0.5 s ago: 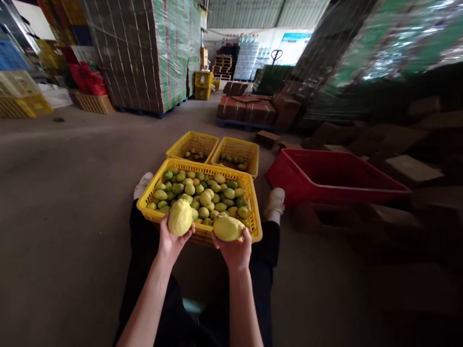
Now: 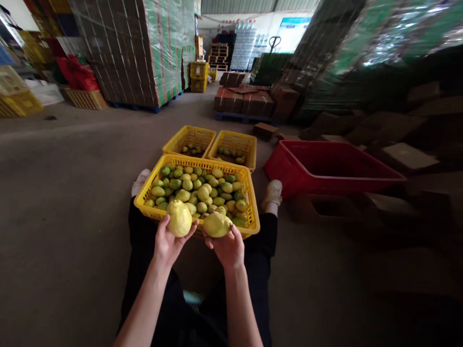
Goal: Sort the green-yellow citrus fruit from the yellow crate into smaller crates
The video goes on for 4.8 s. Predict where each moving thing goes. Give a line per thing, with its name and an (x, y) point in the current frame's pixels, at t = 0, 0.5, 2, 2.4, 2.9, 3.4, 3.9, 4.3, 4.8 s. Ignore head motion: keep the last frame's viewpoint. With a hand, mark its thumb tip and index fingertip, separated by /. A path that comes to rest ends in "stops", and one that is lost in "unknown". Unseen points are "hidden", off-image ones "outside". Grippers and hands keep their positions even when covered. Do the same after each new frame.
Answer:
smooth oval yellow citrus fruit: (217, 225) (213, 228) (206, 227) (207, 234) (206, 234) (206, 240) (208, 237) (208, 230) (209, 231)
bumpy yellow citrus fruit: (179, 218) (178, 223) (179, 233) (180, 236) (181, 233) (171, 229) (175, 231) (171, 226) (164, 228)
left hand: (171, 213)/(182, 206) (169, 215)/(182, 210) (171, 219)/(191, 226) (173, 221)/(187, 226) (173, 215)/(185, 221) (163, 219)/(172, 216) (168, 221)/(178, 218) (166, 221)/(172, 215) (161, 219)/(164, 214)
right hand: (231, 223)/(215, 213) (227, 227)/(210, 222) (217, 221)/(201, 224) (216, 227)/(204, 223) (215, 223)/(202, 223) (215, 218)/(199, 231) (213, 219)/(199, 231) (215, 222)/(210, 222) (214, 219)/(208, 220)

